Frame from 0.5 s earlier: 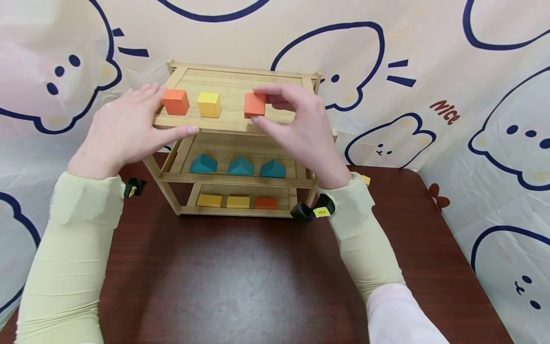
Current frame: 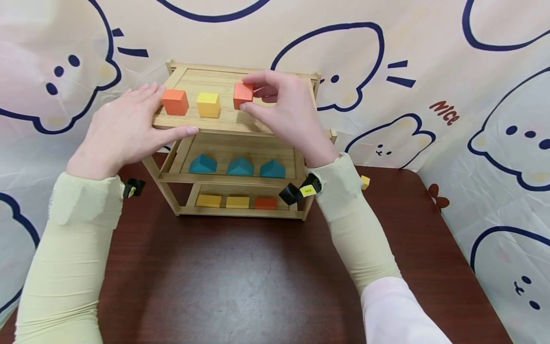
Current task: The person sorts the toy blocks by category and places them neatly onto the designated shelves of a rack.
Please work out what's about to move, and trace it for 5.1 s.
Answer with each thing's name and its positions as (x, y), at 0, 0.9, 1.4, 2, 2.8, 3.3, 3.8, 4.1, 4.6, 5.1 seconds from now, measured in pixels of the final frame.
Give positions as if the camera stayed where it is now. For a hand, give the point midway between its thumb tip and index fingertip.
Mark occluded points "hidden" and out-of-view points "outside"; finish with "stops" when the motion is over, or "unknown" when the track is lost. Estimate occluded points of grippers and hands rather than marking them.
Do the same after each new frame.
orange cube block: (243, 95) (240, 106) stops
right hand: (237, 92) (234, 102) (236, 93) (246, 106) (264, 160) (275, 184) (281, 191) (285, 192) (301, 188) (326, 178)

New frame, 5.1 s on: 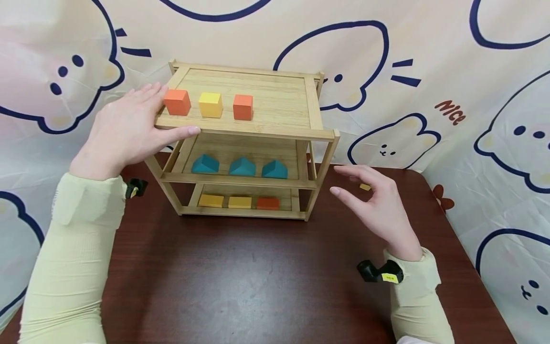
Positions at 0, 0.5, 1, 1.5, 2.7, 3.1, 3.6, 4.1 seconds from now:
right hand: (329, 179) (346, 172) (356, 168) (360, 166) (359, 175) (360, 180) stops

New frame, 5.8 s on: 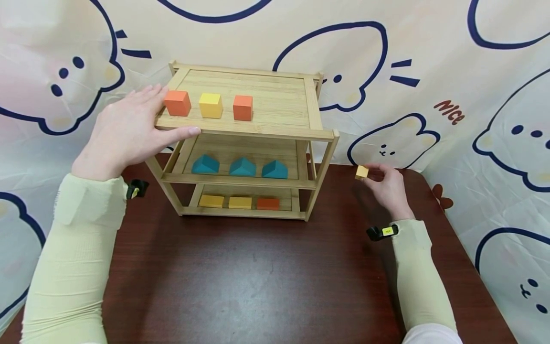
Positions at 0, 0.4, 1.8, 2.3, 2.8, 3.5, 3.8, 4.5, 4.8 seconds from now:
yellow cube block: (361, 173) (359, 170) (358, 165) (357, 165) (357, 167) (352, 171) (344, 175) (324, 178) (309, 182)
right hand: (358, 172) (355, 170) (352, 164) (353, 164) (352, 167) (348, 172) (342, 177) (321, 181) (305, 185)

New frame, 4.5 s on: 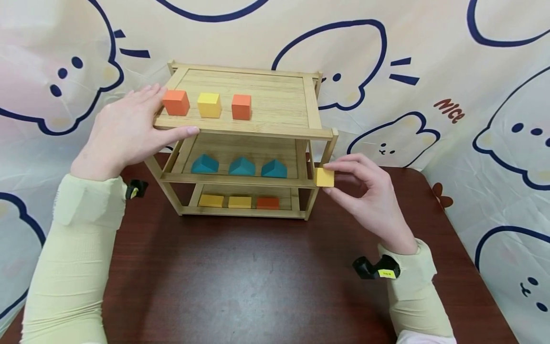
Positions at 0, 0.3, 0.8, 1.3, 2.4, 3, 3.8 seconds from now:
yellow cube block: (324, 177) (308, 181) (288, 170) (281, 138) (276, 104) (278, 109) (278, 110)
right hand: (320, 180) (304, 184) (285, 173) (276, 140) (272, 99) (273, 104) unknown

